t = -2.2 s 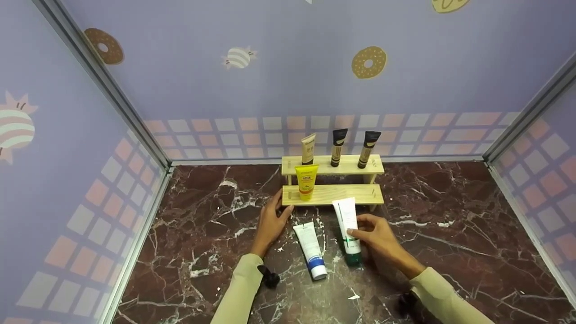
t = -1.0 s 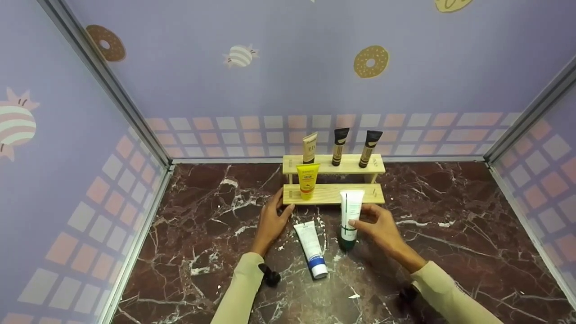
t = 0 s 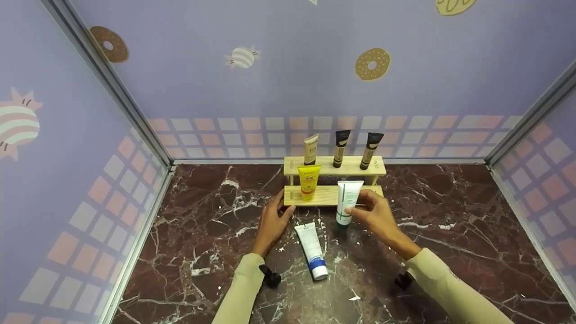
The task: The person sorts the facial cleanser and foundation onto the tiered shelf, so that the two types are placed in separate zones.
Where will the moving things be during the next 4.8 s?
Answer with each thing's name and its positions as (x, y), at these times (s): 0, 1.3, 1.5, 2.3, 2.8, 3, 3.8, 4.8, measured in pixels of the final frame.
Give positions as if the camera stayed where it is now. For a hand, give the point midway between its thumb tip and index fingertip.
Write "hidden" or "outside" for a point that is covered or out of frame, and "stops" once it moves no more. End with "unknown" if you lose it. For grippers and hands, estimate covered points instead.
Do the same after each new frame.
white tube with green cap: (347, 203) (341, 187) (341, 184) (339, 178) stops
right hand: (345, 200) (340, 184) (339, 181) (338, 176) (337, 177) (338, 177) (350, 187) (345, 206)

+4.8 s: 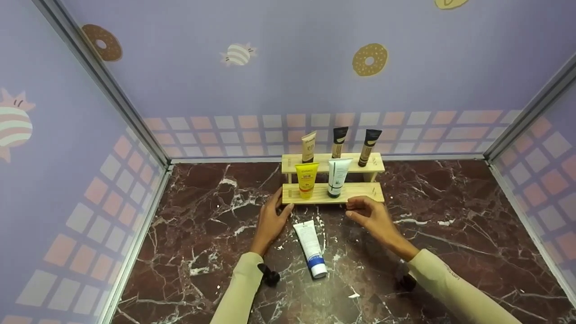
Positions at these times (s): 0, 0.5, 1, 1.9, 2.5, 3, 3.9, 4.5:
right hand: (344, 204) (338, 213) (335, 220) (326, 230) (318, 235) (311, 239) (305, 240) (308, 244)

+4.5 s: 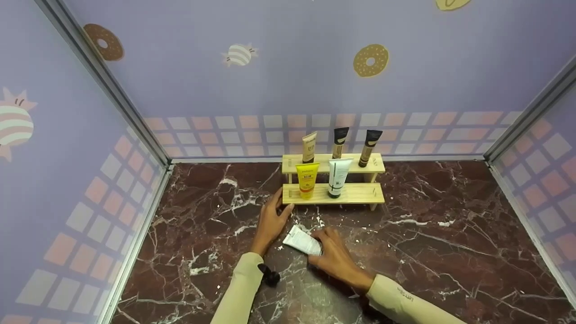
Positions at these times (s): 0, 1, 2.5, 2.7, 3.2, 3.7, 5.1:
white tube with blue band: (311, 246) (314, 249) (335, 235) (338, 233) (342, 231) (352, 227) (368, 214)
right hand: (309, 244) (311, 247) (328, 232) (331, 230) (335, 228) (345, 225) (359, 209)

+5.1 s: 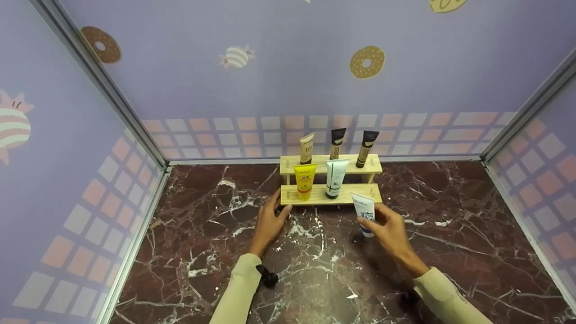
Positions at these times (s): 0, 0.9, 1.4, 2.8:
white tube with blue band: (365, 214) (369, 203) (371, 193) (369, 179)
right hand: (357, 209) (360, 199) (363, 188) (362, 174)

